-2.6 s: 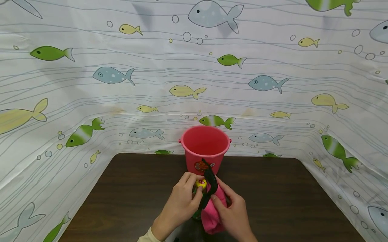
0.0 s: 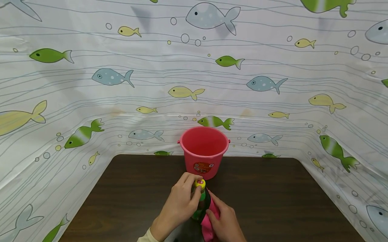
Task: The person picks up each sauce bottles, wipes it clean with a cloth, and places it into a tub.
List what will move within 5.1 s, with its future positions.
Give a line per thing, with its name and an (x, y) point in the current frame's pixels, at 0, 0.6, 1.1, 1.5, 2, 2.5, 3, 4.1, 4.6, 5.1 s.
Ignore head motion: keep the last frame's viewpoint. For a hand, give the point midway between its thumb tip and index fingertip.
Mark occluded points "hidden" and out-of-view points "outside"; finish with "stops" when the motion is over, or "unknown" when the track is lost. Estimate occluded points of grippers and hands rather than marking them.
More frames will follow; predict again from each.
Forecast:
pink cloth with black trim: (210, 216) (209, 221) (209, 218) (211, 210) (212, 202) (213, 202) (211, 204) (209, 217) stops
right hand: (202, 202) (201, 205) (202, 202) (204, 193) (208, 185) (209, 185) (205, 187) (202, 203) stops

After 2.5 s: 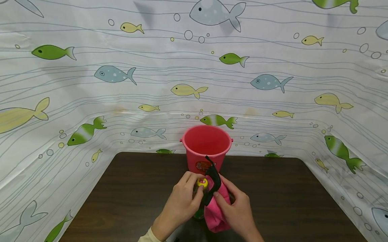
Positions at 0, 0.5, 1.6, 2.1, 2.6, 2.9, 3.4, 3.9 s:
pink cloth with black trim: (215, 202) (213, 204) (211, 216) (211, 220) (212, 218) (212, 213) (212, 205) (214, 201)
right hand: (211, 185) (207, 186) (204, 202) (204, 204) (205, 201) (206, 196) (207, 186) (210, 184)

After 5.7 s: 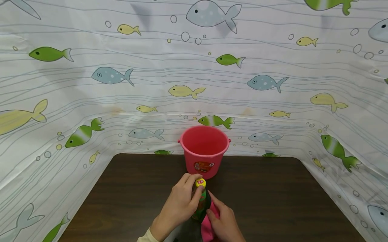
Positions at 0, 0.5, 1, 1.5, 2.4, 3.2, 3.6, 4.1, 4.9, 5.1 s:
pink cloth with black trim: (209, 217) (210, 218) (210, 210) (213, 204) (211, 206) (209, 214) (209, 219) (210, 219) (210, 210) (210, 207)
right hand: (202, 201) (203, 202) (205, 191) (208, 185) (206, 186) (202, 197) (202, 202) (201, 204) (206, 190) (206, 188)

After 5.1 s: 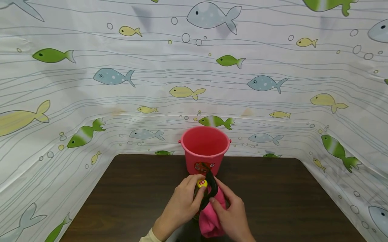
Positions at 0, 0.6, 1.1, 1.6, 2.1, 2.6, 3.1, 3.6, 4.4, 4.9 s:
pink cloth with black trim: (210, 207) (215, 206) (212, 208) (211, 211) (212, 217) (212, 219) (210, 214) (210, 207) (219, 203) (213, 206)
right hand: (207, 188) (210, 188) (206, 187) (204, 190) (204, 199) (205, 201) (207, 195) (207, 186) (216, 184) (208, 188)

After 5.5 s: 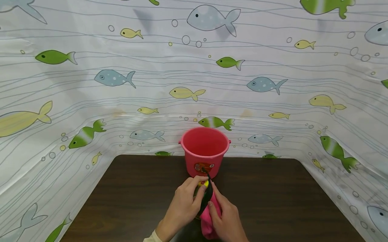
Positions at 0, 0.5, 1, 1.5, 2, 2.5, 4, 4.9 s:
pink cloth with black trim: (210, 210) (210, 219) (210, 217) (211, 207) (217, 200) (220, 200) (211, 220) (212, 208)
right hand: (205, 193) (205, 202) (207, 197) (210, 187) (217, 182) (219, 183) (206, 204) (209, 189)

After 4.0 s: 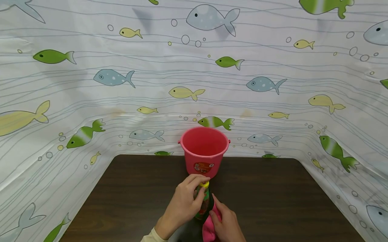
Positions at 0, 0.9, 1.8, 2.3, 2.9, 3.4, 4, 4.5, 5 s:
pink cloth with black trim: (210, 220) (212, 208) (216, 202) (215, 202) (209, 207) (209, 217) (210, 220) (210, 214) (213, 204)
right hand: (206, 204) (208, 188) (215, 184) (213, 185) (204, 190) (204, 201) (205, 205) (207, 195) (211, 185)

